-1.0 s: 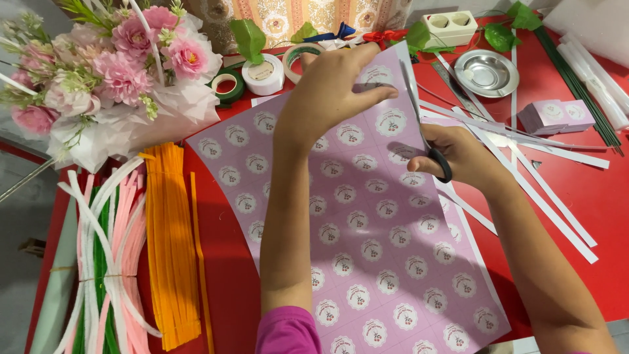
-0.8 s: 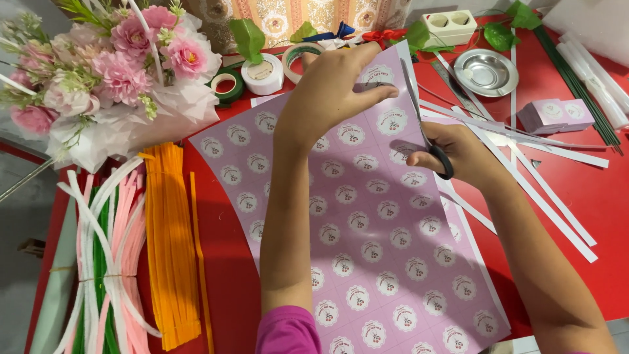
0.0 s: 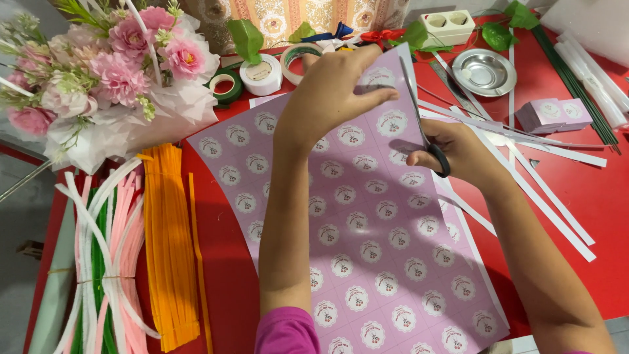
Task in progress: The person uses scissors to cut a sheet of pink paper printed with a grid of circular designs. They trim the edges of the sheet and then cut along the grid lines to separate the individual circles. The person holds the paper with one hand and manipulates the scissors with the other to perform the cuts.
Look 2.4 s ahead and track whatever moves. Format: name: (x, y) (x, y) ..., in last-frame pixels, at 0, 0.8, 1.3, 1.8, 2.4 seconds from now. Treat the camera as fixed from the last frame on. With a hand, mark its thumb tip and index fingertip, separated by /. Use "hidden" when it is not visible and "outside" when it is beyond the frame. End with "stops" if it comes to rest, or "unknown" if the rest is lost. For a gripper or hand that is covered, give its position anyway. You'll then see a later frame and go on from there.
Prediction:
black-handled scissors: (425, 140) (427, 137) (427, 125) (462, 110) (570, 131)
pink paper sheet with circular designs: (354, 216) (353, 219) (356, 221) (387, 242) (421, 253)
left hand: (398, 95)/(367, 80) (405, 99)/(374, 88) (401, 88)/(393, 60) (343, 192)/(337, 148) outside
right hand: (406, 160)/(441, 148) (404, 155)/(401, 145) (402, 142)/(416, 144) (438, 137)/(459, 144) (526, 147)/(551, 170)

